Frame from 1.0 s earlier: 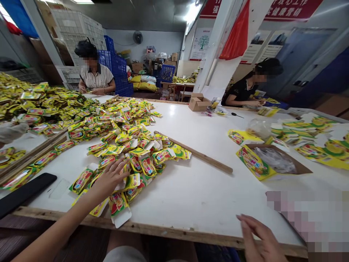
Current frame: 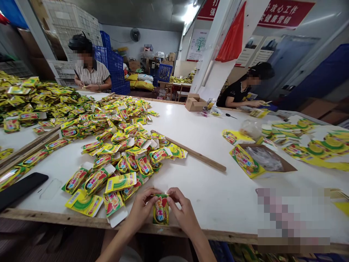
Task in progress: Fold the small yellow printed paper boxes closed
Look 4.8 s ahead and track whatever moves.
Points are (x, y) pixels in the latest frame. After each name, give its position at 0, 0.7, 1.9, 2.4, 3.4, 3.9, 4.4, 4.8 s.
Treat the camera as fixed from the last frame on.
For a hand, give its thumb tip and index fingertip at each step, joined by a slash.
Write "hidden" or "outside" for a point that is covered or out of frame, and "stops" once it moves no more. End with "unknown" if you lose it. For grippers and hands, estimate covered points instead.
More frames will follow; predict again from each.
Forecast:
small yellow printed paper box: (121, 182) (121, 182) (126, 171) (157, 209) (154, 204) (166, 206) hidden hidden
small yellow printed paper box: (114, 204) (114, 204) (114, 204) (114, 204) (114, 204) (114, 204) (117, 206) (154, 203)
left hand: (159, 196)/(163, 194) (162, 194)/(164, 193) (126, 178)/(127, 170) (154, 200)/(156, 191) (153, 192)/(155, 192) (141, 199)/(147, 191) (107, 211)/(129, 198) (155, 200)/(147, 186)

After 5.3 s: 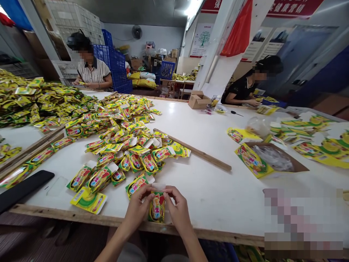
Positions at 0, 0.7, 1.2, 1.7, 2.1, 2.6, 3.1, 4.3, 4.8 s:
small yellow printed paper box: (137, 186) (137, 186) (137, 186) (148, 194) (160, 209) (160, 205) (159, 207) (240, 187) (240, 187)
left hand: (155, 193)/(155, 191) (157, 188)/(157, 190) (152, 193)/(155, 191) (146, 193)/(147, 182) (157, 205)/(158, 192) (156, 194)/(158, 189) (159, 192)/(160, 192) (158, 204)/(158, 199) (160, 203)/(162, 199)
right hand: (166, 193)/(163, 192) (163, 191)/(161, 190) (171, 198)/(167, 198) (230, 219)/(230, 216) (170, 203)/(169, 195) (169, 194)/(168, 188) (164, 192)/(163, 192) outside unknown

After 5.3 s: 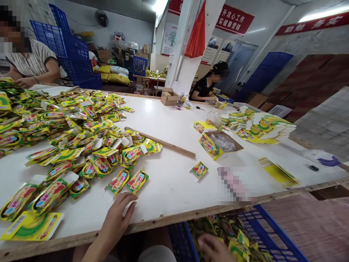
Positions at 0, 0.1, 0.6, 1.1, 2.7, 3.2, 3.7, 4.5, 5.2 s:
small yellow printed paper box: (199, 170) (199, 170) (179, 173) (126, 203) (184, 210) hidden hidden hidden hidden
small yellow printed paper box: (137, 181) (137, 181) (137, 181) (137, 181) (137, 181) (139, 184) (140, 201) (133, 208) (130, 209)
left hand: (134, 203)/(138, 199) (133, 204)/(137, 201) (134, 205)/(136, 195) (124, 205)/(123, 186) (132, 193)/(132, 180) (130, 198)/(135, 179) (131, 196)/(130, 184) (132, 199)/(134, 192) (130, 193)/(132, 191)

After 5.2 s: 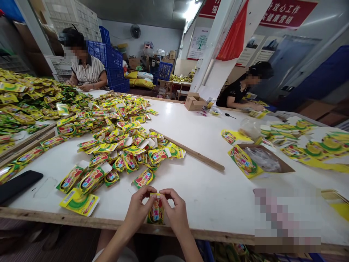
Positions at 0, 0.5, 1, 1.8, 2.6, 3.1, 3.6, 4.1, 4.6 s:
small yellow printed paper box: (144, 178) (144, 178) (155, 189) (155, 204) (153, 208) (154, 207) (212, 228) hidden hidden
small yellow printed paper box: (130, 162) (130, 162) (130, 162) (130, 162) (130, 162) (130, 162) (130, 162) (131, 161) (138, 180)
left hand: (157, 193)/(158, 192) (154, 195)/(157, 193) (148, 198)/(148, 179) (151, 194)/(150, 186) (153, 194)/(155, 194) (153, 191)/(155, 192) (136, 175)/(131, 169) (131, 164)/(122, 152) (136, 178)/(133, 170)
right hand: (162, 193)/(160, 193) (166, 198)/(162, 197) (215, 219)/(212, 213) (159, 198)/(162, 189) (160, 194)/(157, 195) (159, 191)/(158, 193) (206, 215)/(205, 210) unknown

